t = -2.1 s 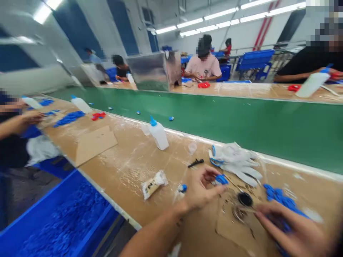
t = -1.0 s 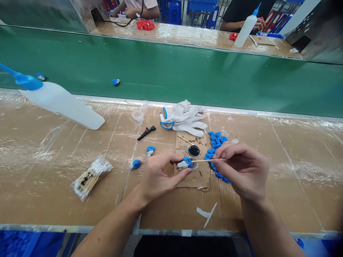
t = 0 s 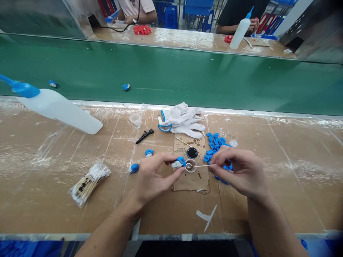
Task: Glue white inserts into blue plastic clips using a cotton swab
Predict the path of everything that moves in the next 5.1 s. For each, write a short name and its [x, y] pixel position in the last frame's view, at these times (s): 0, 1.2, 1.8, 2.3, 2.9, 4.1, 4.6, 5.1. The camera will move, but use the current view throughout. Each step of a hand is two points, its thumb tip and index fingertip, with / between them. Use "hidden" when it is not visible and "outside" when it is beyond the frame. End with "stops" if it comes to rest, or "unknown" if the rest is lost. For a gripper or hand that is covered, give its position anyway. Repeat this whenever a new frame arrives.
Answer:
wooden cotton swab: [204, 166] [196, 170] stops
blue clip with white insert: [179, 163] [181, 166] [183, 168] [182, 167] [185, 170] hidden hidden hidden
blue clip with white insert: [126, 87] [126, 87] [126, 87] [126, 87] [126, 87] hidden [192, 72] [171, 148]
small blue plastic cover: hidden [227, 159] [200, 168] [197, 171] [188, 176] hidden hidden hidden
left hand: [183, 167]/[179, 161] [185, 172]/[184, 162] [189, 175]/[190, 161] [188, 177]/[187, 162] [187, 182]/[190, 174] [200, 94]/[195, 96] [195, 78]/[193, 77] [172, 156]/[174, 143]
right hand: [207, 165]/[213, 169] [222, 160]/[217, 163] [200, 173]/[199, 180] [196, 174]/[195, 177] [190, 176]/[191, 170] unknown

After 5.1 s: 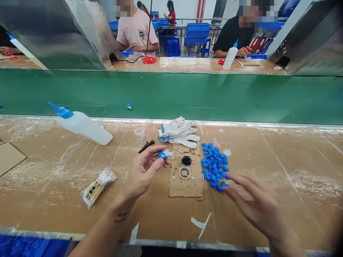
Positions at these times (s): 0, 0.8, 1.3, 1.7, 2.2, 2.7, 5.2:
wooden cotton swab: [189, 176] [195, 167] [185, 171] [190, 171] [188, 175] stops
blue clip with white insert: [164, 154] [168, 170] [171, 172] [169, 171] [164, 164] [164, 164] hidden
blue clip with white insert: [129, 106] [129, 106] [129, 106] [129, 106] [129, 106] [129, 106] [160, 154]
small blue plastic cover: hidden hidden hidden hidden [209, 146] [205, 160] hidden
left hand: [165, 161]/[167, 150] [173, 175]/[172, 168] [177, 178]/[173, 171] [174, 176]/[171, 168] [161, 165]/[163, 155] [166, 170]/[170, 159] [158, 152]/[158, 152]

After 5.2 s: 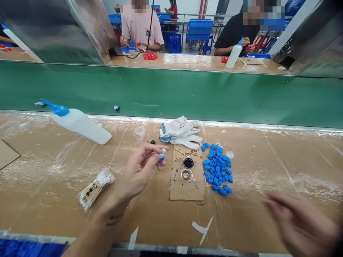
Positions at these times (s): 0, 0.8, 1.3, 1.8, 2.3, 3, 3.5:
wooden cotton swab: [191, 178] [202, 167] [189, 175] [199, 173] [191, 178] stops
blue clip with white insert: [162, 156] [168, 169] [180, 179] [178, 178] [174, 175] [176, 175] [178, 176]
small blue plastic cover: hidden hidden hidden hidden hidden [206, 174] [174, 182]
left hand: [160, 155]/[160, 155] [167, 170]/[167, 156] [178, 182]/[182, 172] [178, 182]/[180, 173] [175, 179]/[175, 170] [177, 181]/[174, 171] [176, 195]/[171, 177]

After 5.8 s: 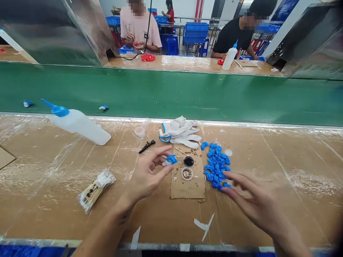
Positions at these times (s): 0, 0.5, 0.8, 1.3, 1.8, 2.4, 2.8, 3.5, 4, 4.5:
wooden cotton swab: [192, 176] [191, 173] [198, 169] [191, 172] [191, 173] [192, 176] stops
blue clip with white insert: [170, 160] [170, 168] [173, 170] [175, 174] [175, 175] [174, 172] [169, 168] [171, 173] [168, 172] [168, 177]
small blue plastic cover: hidden hidden hidden hidden hidden hidden [208, 147] [177, 178] [174, 178] [174, 181]
left hand: [172, 165]/[173, 151] [172, 174]/[173, 166] [177, 176]/[177, 170] [181, 181]/[179, 174] [180, 181]/[179, 174] [175, 175]/[176, 170] [173, 172]/[172, 167] [180, 186]/[179, 170] [176, 183]/[174, 168] [175, 186]/[175, 182]
right hand: [217, 185]/[214, 174] [197, 172]/[194, 177] [205, 166]/[205, 171] [196, 171]/[194, 175] [199, 171]/[198, 177] [214, 149]/[208, 146] [207, 150]/[205, 150] [182, 177]/[178, 179] [183, 177]/[178, 180] [177, 177]/[169, 170]

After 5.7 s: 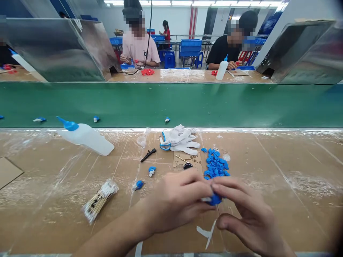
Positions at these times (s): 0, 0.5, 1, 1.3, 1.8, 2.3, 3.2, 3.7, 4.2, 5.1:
wooden cotton swab: [191, 183] [191, 183] [191, 183] [189, 183] [191, 180] [190, 177] [189, 174] [191, 180] [189, 178] [185, 176]
blue clip with white insert: [167, 120] [175, 118] [169, 114] [159, 161] [156, 165] [155, 165] [155, 164] [153, 165] [161, 169] [172, 179]
left hand: [209, 200]/[210, 201] [184, 115]/[183, 112] [170, 116]/[176, 112] [163, 166]/[166, 155] [159, 168]/[162, 159] [159, 168]/[162, 159] [158, 168]/[161, 159] [158, 167]/[160, 158] [166, 172]/[168, 166] [178, 185]/[176, 178]

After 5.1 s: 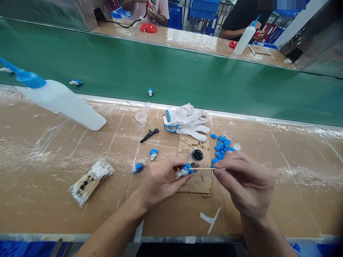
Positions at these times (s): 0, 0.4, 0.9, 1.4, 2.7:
wooden cotton swab: [206, 168] [199, 170] [200, 172] [201, 172] hidden
blue clip with white insert: [186, 170] [185, 170] [180, 163] [172, 153] [327, 208]
left hand: [188, 174]/[188, 167] [187, 174]/[187, 168] [183, 167]/[185, 161] [177, 157]/[173, 148] [302, 210]/[310, 173]
right hand: [214, 167]/[214, 170] [206, 168]/[203, 172] [208, 174]/[202, 175] [218, 147]/[217, 148] [322, 213]/[320, 192]

